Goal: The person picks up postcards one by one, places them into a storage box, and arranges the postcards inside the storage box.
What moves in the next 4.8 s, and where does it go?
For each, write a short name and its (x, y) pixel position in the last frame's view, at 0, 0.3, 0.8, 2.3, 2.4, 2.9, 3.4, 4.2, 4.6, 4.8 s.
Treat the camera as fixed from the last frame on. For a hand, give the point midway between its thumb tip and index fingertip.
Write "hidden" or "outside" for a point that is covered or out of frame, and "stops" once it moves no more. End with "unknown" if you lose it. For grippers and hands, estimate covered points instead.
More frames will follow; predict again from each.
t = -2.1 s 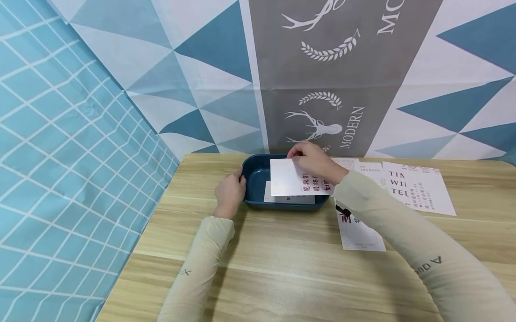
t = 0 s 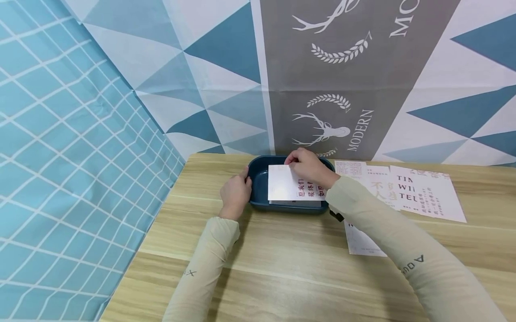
white postcard with bold red Chinese text: (296, 182) (295, 183) (295, 185) (292, 191) (292, 192) (291, 193) (292, 194) (292, 196) (292, 195) (297, 194)
right hand: (284, 165) (283, 166) (283, 168) (281, 175) (281, 175) (282, 179) (283, 181) (284, 187) (284, 184) (287, 183)

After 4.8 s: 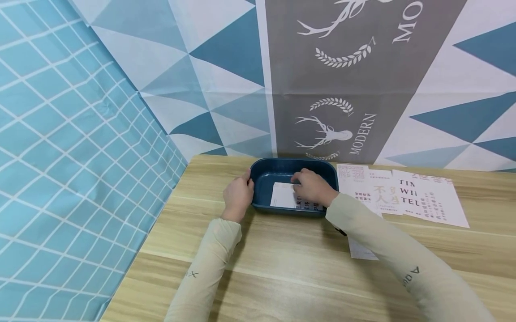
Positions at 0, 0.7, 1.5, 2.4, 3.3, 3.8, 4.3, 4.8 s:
right hand: (289, 185) (316, 176) (371, 195) (405, 204) (453, 194) unknown

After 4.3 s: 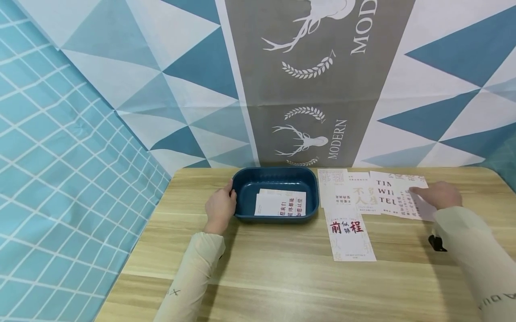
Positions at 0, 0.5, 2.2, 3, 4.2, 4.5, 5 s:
postcard with small red text and orange edge motif: (416, 197) (415, 197) (417, 197) (382, 194) (341, 190) (338, 190) (326, 191)
right hand: (421, 197) (422, 198) (429, 180) (377, 172) (331, 168) (328, 169) (316, 171)

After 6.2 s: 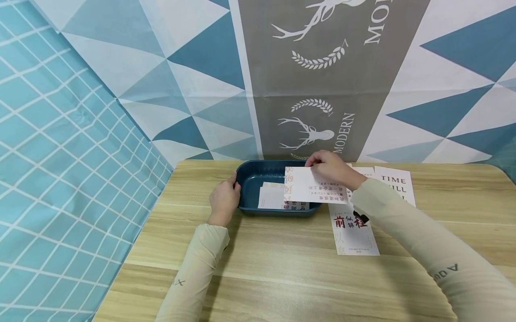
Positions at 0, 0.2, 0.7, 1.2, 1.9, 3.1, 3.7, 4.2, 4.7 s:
postcard with small red text and orange edge motif: (316, 185) (314, 184) (306, 184) (302, 184) (298, 182) (290, 182) (288, 183) stops
right hand: (307, 166) (305, 165) (298, 166) (294, 165) (290, 165) (282, 165) (281, 166) (279, 167) (277, 169)

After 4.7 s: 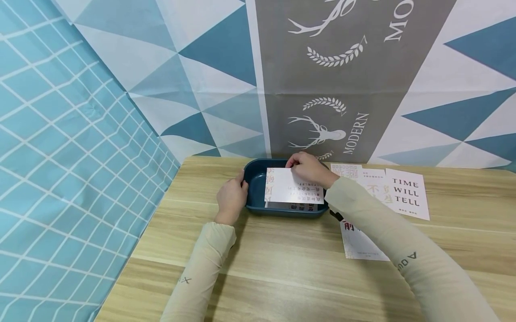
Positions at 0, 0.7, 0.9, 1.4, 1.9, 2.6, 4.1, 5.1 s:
postcard with small red text and orange edge motif: (294, 185) (294, 188) (294, 188) (294, 190) (294, 192) (294, 194) stops
right hand: (287, 168) (286, 171) (286, 171) (287, 173) (287, 176) (288, 179) (285, 188) (287, 190)

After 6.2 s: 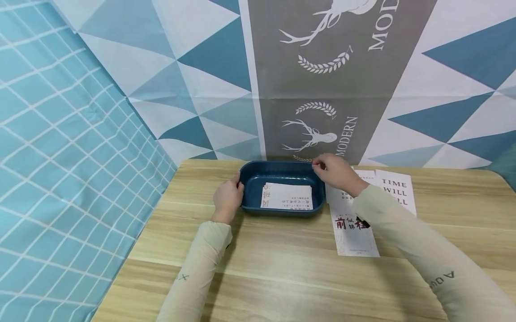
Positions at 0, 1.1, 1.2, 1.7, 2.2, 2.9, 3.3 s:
right hand: (311, 167) (385, 176) (392, 178) (407, 193) (400, 196) (403, 196) (406, 195)

